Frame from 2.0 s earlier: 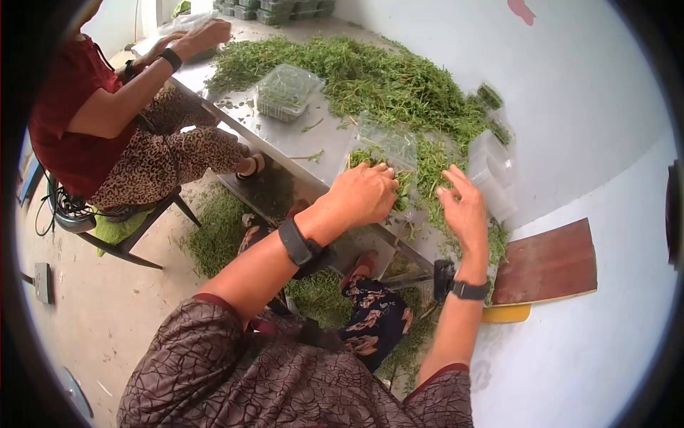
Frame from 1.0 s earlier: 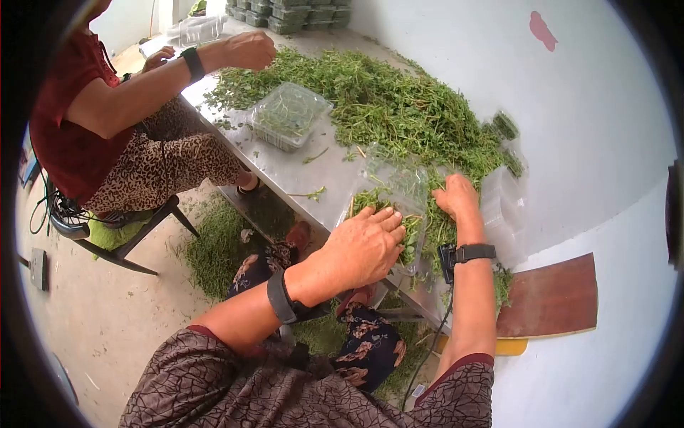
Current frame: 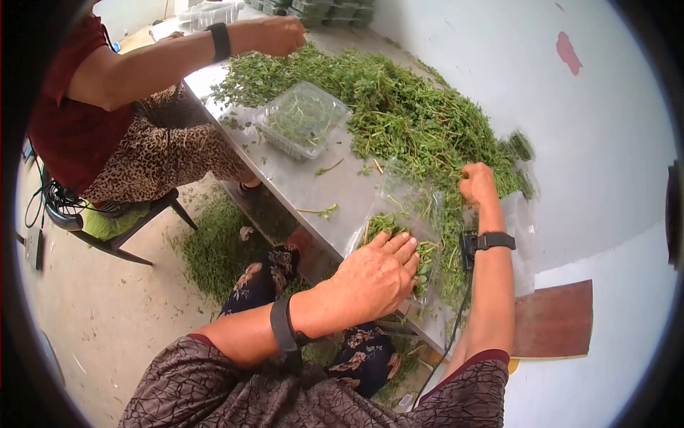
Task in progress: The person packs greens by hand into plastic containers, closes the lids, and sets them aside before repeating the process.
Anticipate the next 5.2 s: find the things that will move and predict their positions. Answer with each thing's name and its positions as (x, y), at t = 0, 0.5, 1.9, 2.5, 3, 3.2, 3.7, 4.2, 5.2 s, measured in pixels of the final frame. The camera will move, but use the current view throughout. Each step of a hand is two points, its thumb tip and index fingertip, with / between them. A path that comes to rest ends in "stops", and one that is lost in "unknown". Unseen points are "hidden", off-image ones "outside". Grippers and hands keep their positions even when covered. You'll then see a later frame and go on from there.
small bunch of green sprigs: (463, 175) (455, 237) hidden hidden hidden hidden hidden hidden hidden
left hand: (411, 282)/(414, 252) (409, 275)/(411, 254) (362, 294)/(381, 265) (371, 249)/(377, 248) (360, 279)/(372, 258) (368, 272)/(374, 259) (375, 260)/(377, 260) (398, 278)/(413, 259) (396, 267)/(391, 260)
right hand: (465, 183)/(462, 175) (450, 249)/(459, 238) (418, 294)/(428, 264) (398, 289)/(407, 271) (419, 278)/(432, 250) (408, 276)/(417, 252) (407, 276)/(412, 258) (411, 269)/(412, 255) (407, 300)/(419, 288)

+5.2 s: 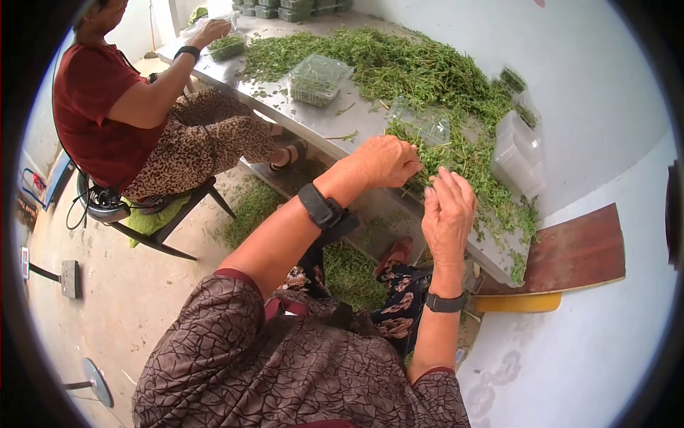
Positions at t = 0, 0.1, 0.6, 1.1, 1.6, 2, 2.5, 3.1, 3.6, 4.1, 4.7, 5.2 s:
small bunch of green sprigs: hidden hidden hidden hidden hidden hidden hidden hidden (388, 85) (403, 60) hidden hidden
left hand: (414, 167)/(409, 165) (417, 169)/(410, 167) (416, 169)/(403, 168) (419, 169)/(410, 166) (412, 170)/(410, 164) (410, 168)/(416, 151) (406, 118)/(415, 104) (381, 99)/(393, 88) (376, 87)/(386, 85) (408, 59)/(408, 56) (398, 122)/(406, 102) (384, 176)/(401, 158)
right hand: (429, 191)/(436, 179) (429, 189)/(432, 180) (456, 166)/(460, 146) (441, 163)/(440, 150) (420, 162)/(433, 152) (417, 172)/(433, 153) (456, 189)/(464, 172) (437, 202)/(450, 187) stops

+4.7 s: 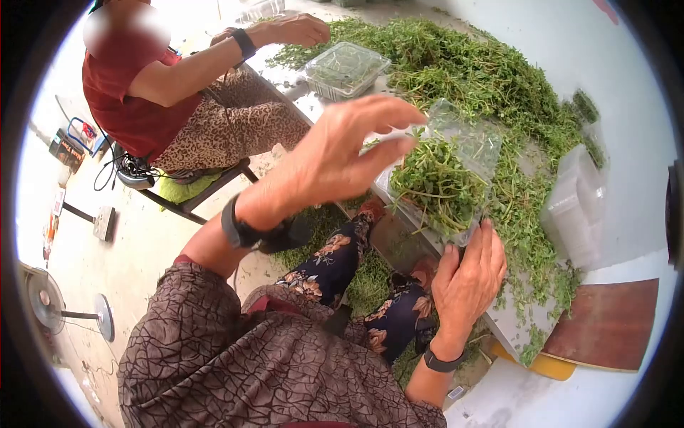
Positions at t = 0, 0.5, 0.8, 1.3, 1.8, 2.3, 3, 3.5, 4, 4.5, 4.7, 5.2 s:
clear plastic clamshell container: (444, 177) (444, 177) (444, 177) (444, 177) (444, 177) (442, 179) (441, 189) (441, 211) (433, 267) (409, 280) (405, 275) (399, 290)
left hand: (406, 142)/(424, 114) (391, 207)/(416, 187) (401, 199)/(410, 183) (428, 202)/(441, 185) (376, 181)/(379, 148) (389, 189)/(383, 159) (408, 200)/(384, 160) (375, 190)/(386, 154) (373, 219)/(399, 182) (363, 229)/(394, 201) (367, 234)/(401, 212) (372, 245)/(404, 227)
right hand: (454, 249)/(479, 228) (454, 250)/(479, 229) (455, 250)/(480, 231) (455, 247)/(479, 229) (473, 246)/(492, 226) (461, 236)/(463, 226) (437, 246)/(429, 240) (491, 283)/(490, 263) (491, 291)/(488, 261) (471, 306)/(480, 268) (452, 315)/(459, 276) (425, 332)/(441, 299)

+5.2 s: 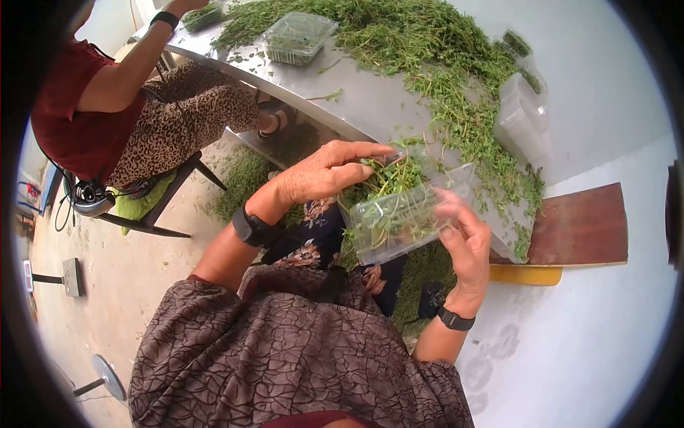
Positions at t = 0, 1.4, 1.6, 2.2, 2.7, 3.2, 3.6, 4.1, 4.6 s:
clear plastic clamshell container: (402, 208) (427, 187) (430, 184) (435, 178) (425, 180) (423, 182) (421, 185) (409, 199) (412, 197)
left hand: (367, 173)/(387, 156) (395, 125)/(408, 132) (396, 174)/(397, 132) (390, 186)/(396, 131) (394, 156)/(398, 130) (392, 147)/(400, 137) (382, 175)/(395, 140) (382, 179)/(390, 161) (393, 175)/(406, 161)
right hand: (440, 233)/(438, 208) (462, 220)/(454, 209) (463, 216)/(454, 204) (467, 212)/(458, 199) (453, 207)/(446, 198) (455, 211)/(447, 203) (453, 212)/(446, 199) (440, 225)/(438, 207) (440, 218)/(439, 202)

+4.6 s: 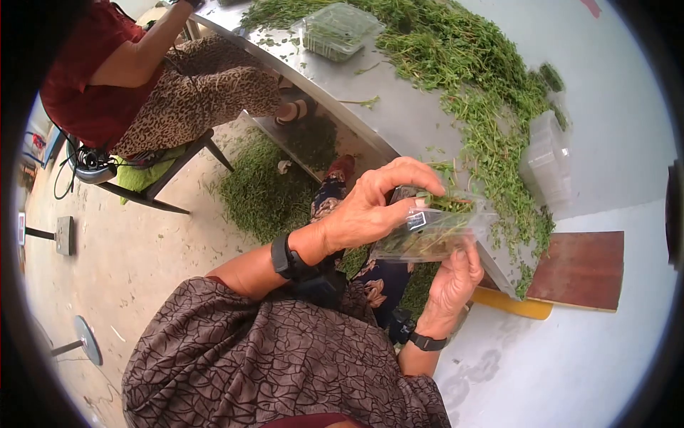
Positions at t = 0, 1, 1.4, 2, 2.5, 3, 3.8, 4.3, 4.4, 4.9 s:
clear plastic clamshell container: (432, 225) (380, 251) (384, 255) (472, 172) (475, 158) (480, 154) (473, 148) stops
left hand: (422, 205)/(438, 194) (367, 222)/(382, 211) (382, 229)/(397, 219) (474, 145)/(484, 134) (465, 128)/(478, 119) (467, 136)/(480, 116) (469, 129)/(474, 118) (469, 127)/(475, 121) (469, 128)/(475, 121) (470, 127)/(480, 118)
right hand: (455, 251)/(456, 233) (425, 269)/(436, 244) (434, 260)/(447, 230) (512, 188)/(522, 166) (505, 171)/(515, 154) (505, 170)/(516, 155) (502, 145)/(499, 138) (502, 143)/(502, 127) (501, 144)/(501, 125) (498, 142)/(491, 133)

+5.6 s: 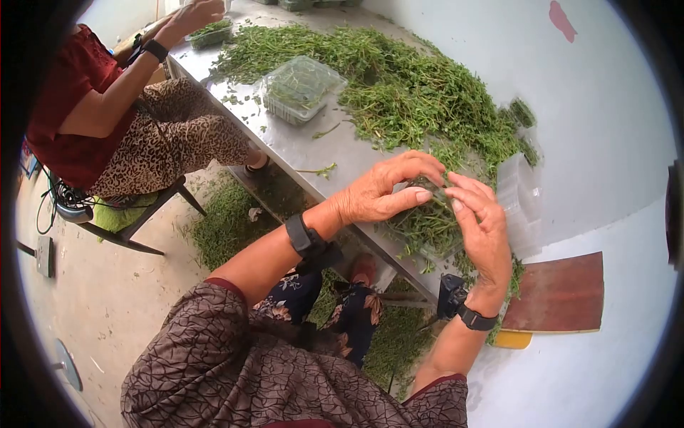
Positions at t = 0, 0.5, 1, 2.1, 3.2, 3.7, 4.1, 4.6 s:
clear plastic clamshell container: (429, 218) (431, 213) (434, 220) (429, 214) (315, 326) (315, 353) (319, 355) (318, 357)
left hand: (426, 195)/(438, 184) (423, 190)/(434, 185) (423, 191)/(434, 188) (418, 172)/(421, 169) (304, 284)/(299, 291) (296, 314)/(295, 319) (302, 318)/(299, 321) (305, 322)/(300, 322)
right hand: (457, 204)/(449, 191) (469, 208)/(464, 182) (478, 226)/(481, 215) (481, 225)/(479, 216) (363, 319)/(360, 323) (359, 339)/(357, 341) (366, 346)/(362, 344) (369, 349)/(363, 349)

